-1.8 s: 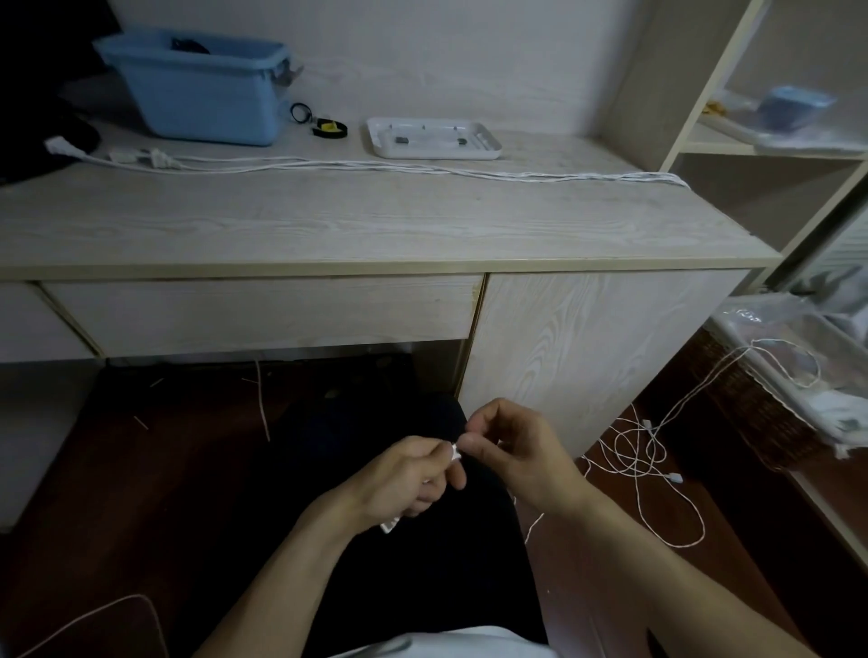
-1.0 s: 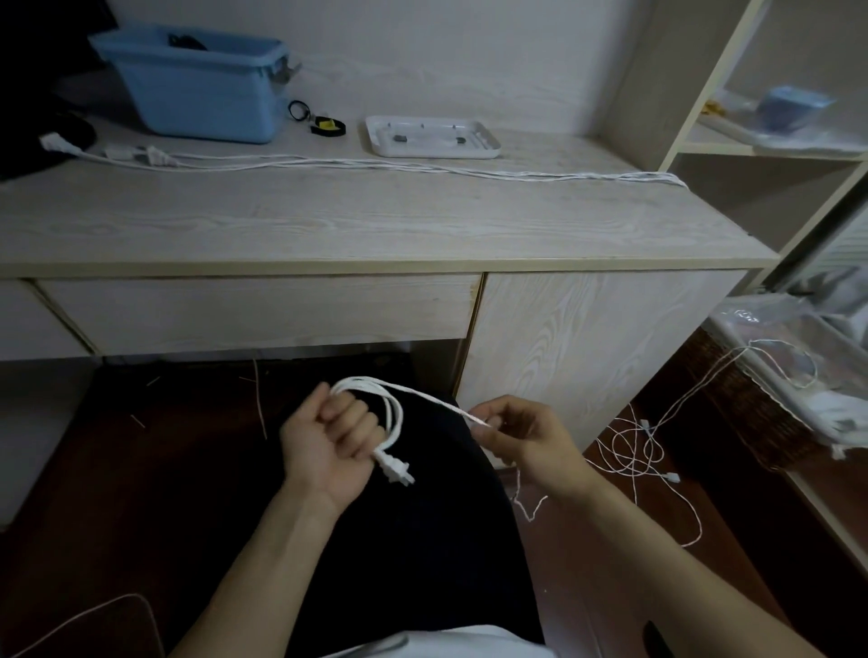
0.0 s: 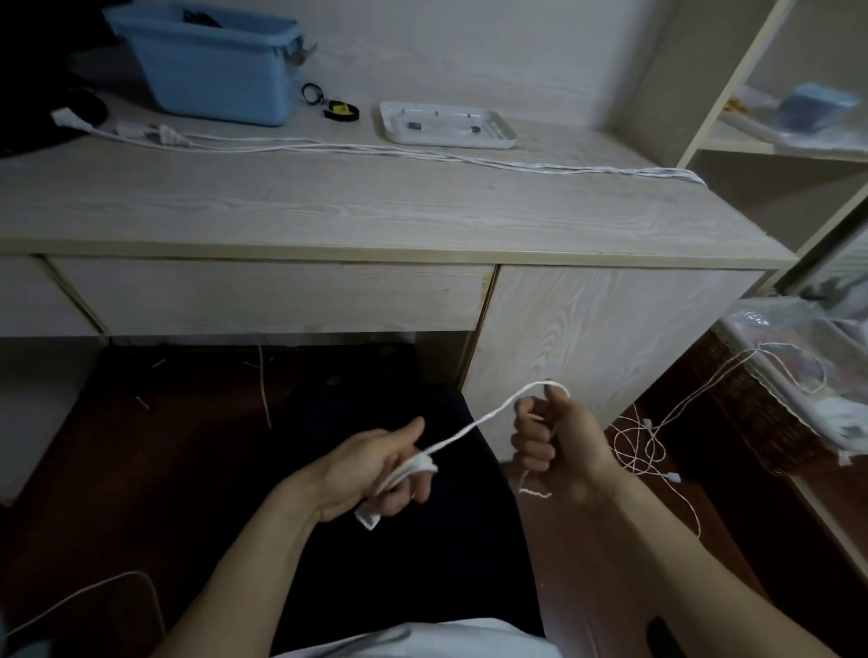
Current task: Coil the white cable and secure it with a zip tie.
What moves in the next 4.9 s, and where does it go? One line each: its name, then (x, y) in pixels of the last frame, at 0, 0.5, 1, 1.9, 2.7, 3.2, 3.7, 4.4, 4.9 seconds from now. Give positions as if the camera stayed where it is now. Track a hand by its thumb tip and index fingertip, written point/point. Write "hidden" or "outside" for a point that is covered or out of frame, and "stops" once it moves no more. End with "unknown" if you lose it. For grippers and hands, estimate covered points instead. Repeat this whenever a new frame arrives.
white power cable: (418, 465) (375, 386) (347, 407) (442, 454) (422, 422) (352, 410) (409, 442) (437, 458) (335, 392)
left hand: (425, 418)/(424, 494) (325, 364)/(322, 392) (314, 366)/(329, 357) (431, 420)/(403, 448) (383, 391)/(368, 422) (324, 369)/(326, 374) (418, 442)/(424, 469) (429, 419)/(399, 448) (294, 381)/(284, 391)
right hand: (537, 386)/(523, 412) (507, 418)/(509, 416) (440, 531)/(424, 522) (454, 420)/(455, 453) (452, 429)/(440, 442) (432, 489)/(431, 487) (428, 456)/(426, 459) (449, 417)/(459, 452) (458, 428)/(460, 431)

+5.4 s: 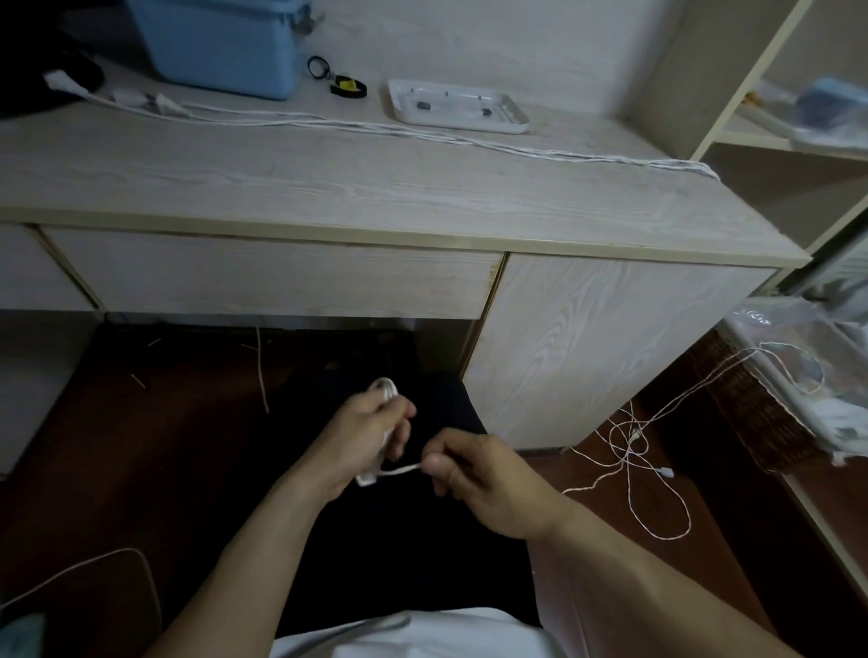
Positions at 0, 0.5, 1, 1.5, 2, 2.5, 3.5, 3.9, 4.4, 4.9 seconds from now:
white power cable: (387, 400) (390, 439) (339, 414) (351, 398) (359, 425) (357, 377) (433, 430) (455, 432) (393, 381) (347, 384)
left hand: (399, 395)/(409, 418) (404, 388)/(415, 414) (315, 385)/(313, 383) (317, 381)/(311, 383) (343, 385)/(323, 404) (314, 350)/(303, 369) (441, 403)/(425, 448) (435, 383)/(409, 428) (346, 348)/(340, 385) (329, 342)/(336, 357)
right hand: (424, 455)/(428, 470) (452, 416)/(453, 455) (452, 425)/(473, 466) (486, 419)/(511, 447) (558, 356)/(553, 403) (483, 414)/(495, 451) (475, 411)/(461, 415) (467, 393)/(451, 435) (472, 411)/(461, 423) (434, 499)/(430, 497)

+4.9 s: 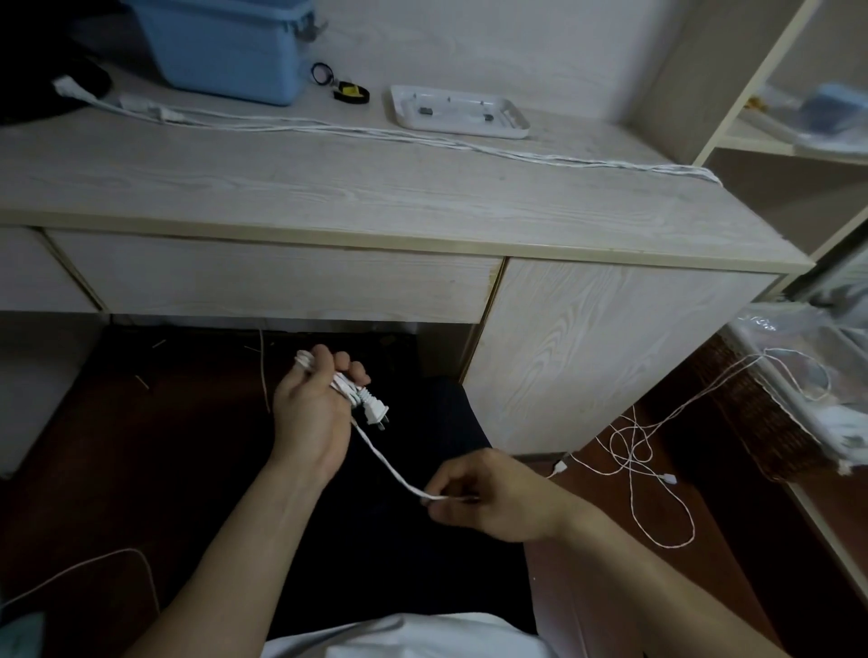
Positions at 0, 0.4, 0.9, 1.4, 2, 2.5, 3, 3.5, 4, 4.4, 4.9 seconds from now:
white power cable: (345, 388) (403, 416) (402, 461) (425, 459) (349, 387) (367, 427) (408, 463) (380, 452) (347, 413) (374, 429) (448, 453)
left hand: (327, 345)/(334, 361) (419, 423)/(422, 436) (439, 426)/(420, 466) (429, 416)/(390, 447) (291, 357)/(299, 377) (370, 383)/(384, 387) (436, 427)/(436, 479) (366, 422)/(360, 409) (313, 409)/(289, 418) (378, 386)/(390, 398) (434, 394)/(421, 440)
right hand: (430, 504)/(426, 502) (439, 447)/(426, 457) (447, 429)/(439, 432) (448, 426)/(451, 434) (448, 436)/(447, 433) (421, 487)/(407, 474) (441, 432)/(454, 425) (449, 433)/(452, 443) (460, 423)/(458, 434) (437, 444)/(437, 451) (451, 411)/(438, 439)

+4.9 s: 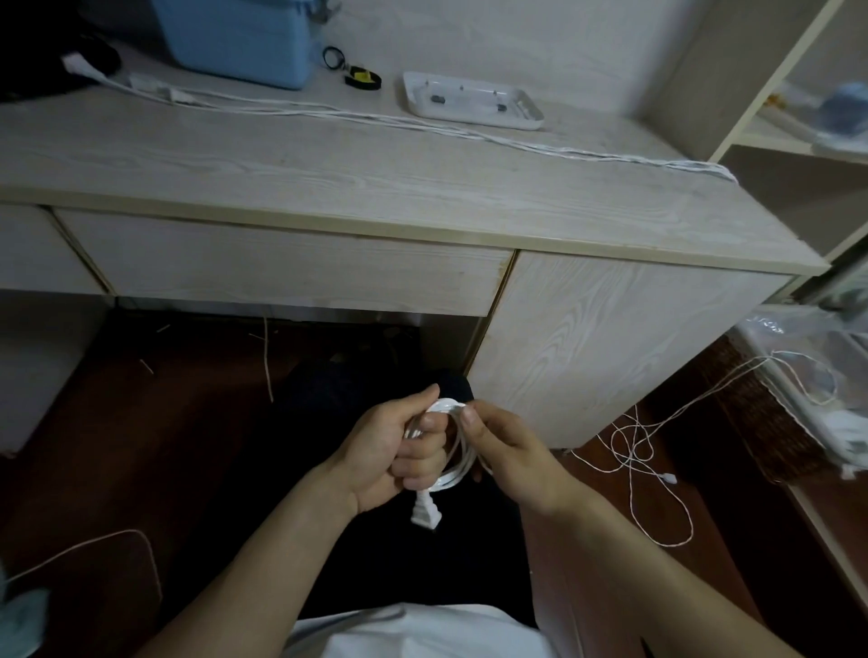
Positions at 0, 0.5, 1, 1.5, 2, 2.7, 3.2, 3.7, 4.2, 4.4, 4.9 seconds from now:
white power cable: (454, 445) (455, 442) (460, 438) (408, 400) (354, 378) (404, 421) (369, 386) (456, 449) (364, 382) (351, 387) (398, 389)
left hand: (441, 386)/(428, 431) (433, 385)/(435, 417) (427, 377)/(430, 416) (366, 365)/(363, 393) (325, 324)/(352, 340) (405, 373)/(428, 388) (353, 349)/(381, 354) (452, 397)/(442, 442) (311, 361)/(318, 381) (289, 352)/(323, 354) (404, 401)/(418, 402)
right hand: (459, 403)/(444, 431) (465, 387)/(462, 439) (467, 388)/(465, 445) (472, 404)/(465, 416) (433, 486)/(432, 488) (456, 442)/(454, 454) (453, 466)/(458, 477) (475, 402)/(467, 424) (479, 407)/(478, 428) (462, 449)/(463, 464) (450, 454)/(437, 453)

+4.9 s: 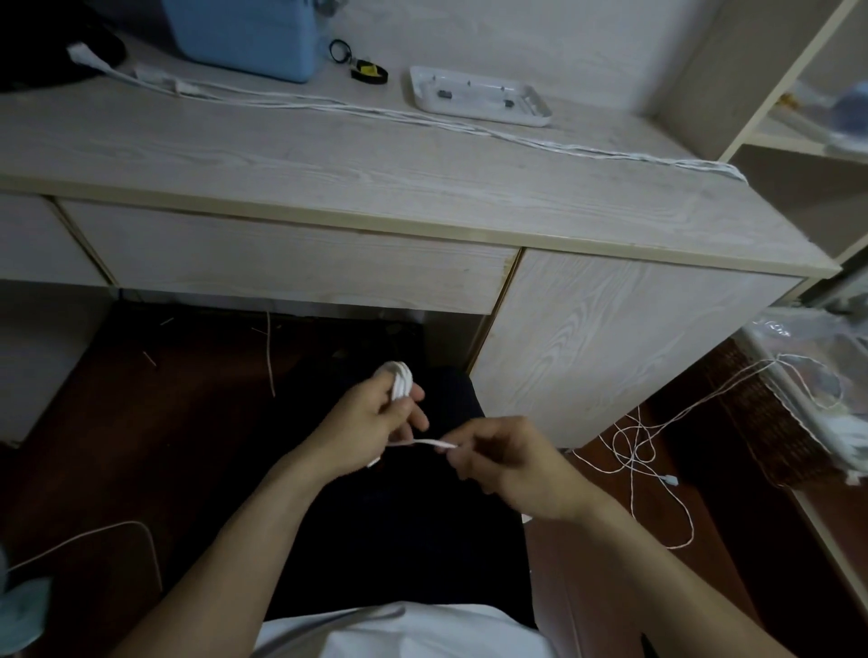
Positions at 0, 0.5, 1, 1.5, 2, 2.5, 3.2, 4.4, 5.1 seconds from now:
white power cable: (400, 387) (442, 472) (393, 379) (382, 396) (436, 450) (457, 441) (480, 344) (323, 35) (312, 23)
left hand: (406, 398)/(420, 399) (460, 426)/(431, 455) (339, 343)/(348, 368) (375, 352)/(384, 371) (457, 403)/(461, 459) (456, 379)/(453, 434) (469, 314)/(473, 332) outside/(310, 56) (292, 1)/(309, 42)
right hand: (452, 452)/(438, 451) (470, 409)/(476, 434) (477, 412)/(468, 430) (439, 491)/(414, 450) (464, 406)/(467, 408) (456, 402)/(448, 405) (510, 278)/(469, 311) (371, 52)/(368, 43) (351, 59)/(358, 55)

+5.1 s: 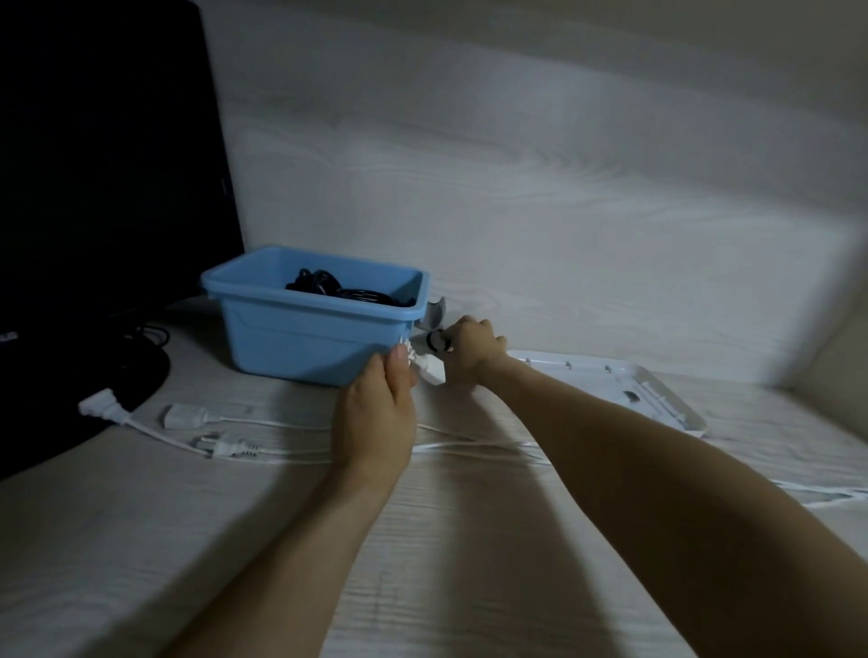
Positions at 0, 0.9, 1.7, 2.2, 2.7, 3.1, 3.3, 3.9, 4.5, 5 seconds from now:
white power cable: (418, 362) (444, 383) (445, 385) (455, 393) (449, 367) (491, 392) (508, 405) (485, 405) (494, 396) (513, 403)
black cable tie: (438, 341) (466, 413) (466, 413) (466, 413) (481, 412) (529, 418) (524, 426) (528, 399) (510, 434) (553, 442)
left hand: (397, 344)/(409, 379) (431, 354)/(424, 396) (435, 359)/(425, 397) (449, 361)/(429, 402) (436, 352)/(429, 385) (486, 389)/(484, 434) (509, 396)/(501, 439) (470, 381)/(476, 419) (497, 401)/(500, 426) (518, 411)/(527, 416)
right hand: (436, 351)/(441, 342) (503, 389)/(481, 368) (483, 362)/(489, 347) (494, 414)/(483, 389) (487, 424)/(494, 427) (506, 441)/(530, 443) (502, 439)/(536, 450) (548, 403)/(547, 397) (511, 427)/(507, 460) (510, 425)/(504, 440)

